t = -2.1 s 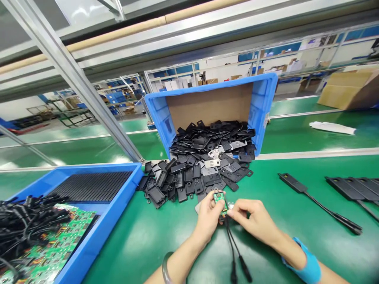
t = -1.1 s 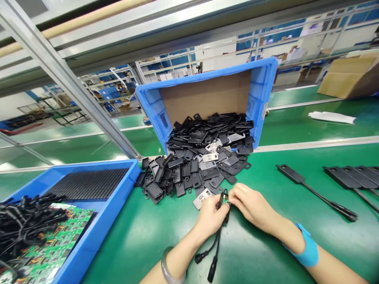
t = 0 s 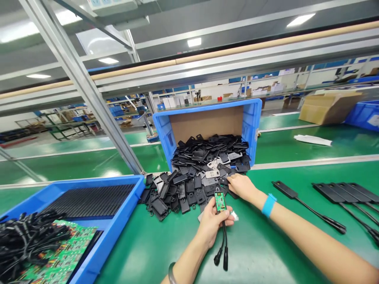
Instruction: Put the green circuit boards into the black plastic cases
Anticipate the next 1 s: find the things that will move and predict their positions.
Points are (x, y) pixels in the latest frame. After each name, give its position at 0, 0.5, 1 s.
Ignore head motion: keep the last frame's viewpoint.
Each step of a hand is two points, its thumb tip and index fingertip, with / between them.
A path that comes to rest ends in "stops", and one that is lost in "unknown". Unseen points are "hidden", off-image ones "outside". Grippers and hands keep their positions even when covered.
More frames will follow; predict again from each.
black plastic case base: (220, 202) (225, 204) (230, 210)
black plastic case lid: (229, 182) (235, 194) (230, 208)
left hand: (231, 209)/(225, 200) (239, 217)/(232, 204) (242, 218)/(238, 208)
right hand: (230, 183)/(229, 183) (236, 188)/(233, 182) (234, 197)/(232, 195)

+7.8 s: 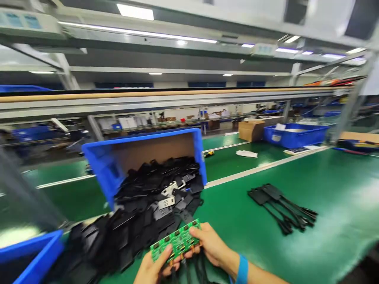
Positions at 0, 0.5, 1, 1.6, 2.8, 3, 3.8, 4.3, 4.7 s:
green circuit board panel with cables: (175, 241) (180, 242) (180, 242) (170, 246) hidden hidden (179, 232) (175, 232) (175, 233)
right hand: (184, 226)/(183, 242) (185, 237)/(186, 243) (187, 229)/(184, 238) (185, 234)/(184, 237) unknown

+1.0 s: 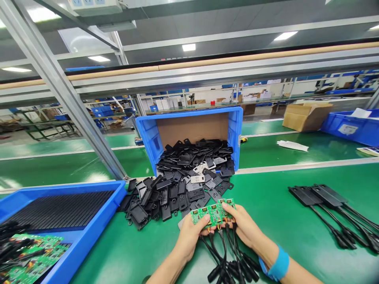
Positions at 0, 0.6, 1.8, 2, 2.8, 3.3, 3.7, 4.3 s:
green circuit board panel with cables: (212, 214) (202, 214) hidden hidden (211, 205) (207, 204) (207, 205) (199, 209)
green circuit board with cables: hidden hidden hidden hidden hidden hidden (222, 204) (219, 214)

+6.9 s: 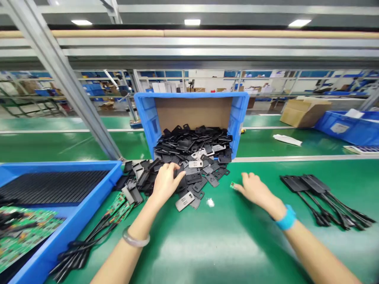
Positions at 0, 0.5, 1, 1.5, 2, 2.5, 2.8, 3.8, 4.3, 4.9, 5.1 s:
green circuit board with cables: (235, 186) (222, 172) (204, 192) (204, 195) (200, 197) (200, 198) (200, 197) (208, 205) (198, 194) (203, 193) (205, 195)
black plastic case base: (178, 173) (189, 182) (203, 192) (203, 195) (200, 196) (200, 197) (201, 196) (206, 205) (198, 194) (203, 194) (205, 195)
right hand: (235, 183)/(240, 178) (222, 176)/(224, 178) (212, 197)/(206, 189) (215, 199)/(208, 195) (208, 204)/(208, 208) (208, 205)/(211, 217) (206, 205)/(213, 217) (214, 201)/(211, 203) (214, 197)/(214, 202) (223, 189)/(220, 188) (224, 184)/(221, 174)

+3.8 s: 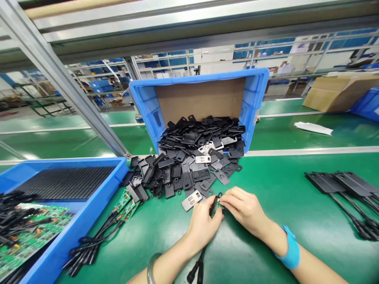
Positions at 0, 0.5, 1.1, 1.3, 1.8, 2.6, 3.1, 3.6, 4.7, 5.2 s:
green circuit board with cables: (217, 205) (205, 193) (210, 193) (213, 194) hidden hidden hidden hidden hidden hidden
black plastic case base: (214, 206) (205, 194) (210, 193) (213, 195) (218, 200) (218, 191) (263, 177) stops
black plastic case lid: hidden hidden (229, 183) (232, 182) (218, 198) (218, 190) (263, 177) stops
green circuit board with cables: hidden hidden hidden hidden hidden hidden hidden hidden (220, 186) (230, 176)
left hand: (220, 209)/(227, 208) (212, 190)/(212, 189) (222, 202)/(215, 190) (226, 205)/(218, 191) (230, 213)/(226, 197) (230, 214)/(214, 186) unknown
right hand: (223, 202)/(220, 203) (224, 195)/(223, 200) (233, 186)/(230, 184) (236, 182)/(231, 171) (222, 193)/(223, 188) (218, 201)/(219, 178) (241, 186)/(236, 173) (229, 193)/(221, 190) (221, 202)/(211, 188) (233, 185)/(226, 183)

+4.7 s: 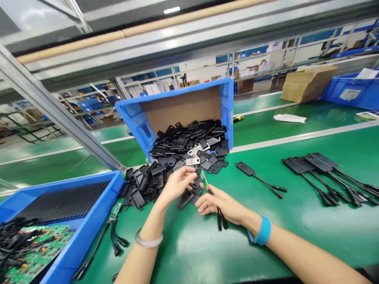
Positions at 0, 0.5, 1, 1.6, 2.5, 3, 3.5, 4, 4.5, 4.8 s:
green circuit board with cables: (205, 181) (212, 171) (203, 185) (202, 188) (197, 191) (197, 193) (196, 193) (204, 199) stops
black plastic case base: hidden hidden (200, 191) (197, 188) (197, 190) (198, 192) (196, 193) (203, 199) stops
left hand: (194, 173)/(194, 170) (168, 171)/(167, 174) (204, 194)/(197, 180) (201, 191)/(198, 180) (196, 186)/(195, 184) (197, 187)/(196, 185) (197, 189)/(196, 187) (210, 194)/(210, 196) (210, 200)/(212, 202) (209, 198)/(211, 201)
right hand: (205, 194)/(198, 185) (215, 178)/(211, 178) (213, 187)/(204, 181) (213, 190)/(204, 185) (207, 196)/(215, 205) (205, 199)/(211, 207) (206, 197)/(214, 204) (209, 192)/(205, 193) (209, 195)/(207, 197) (210, 194)/(210, 198)

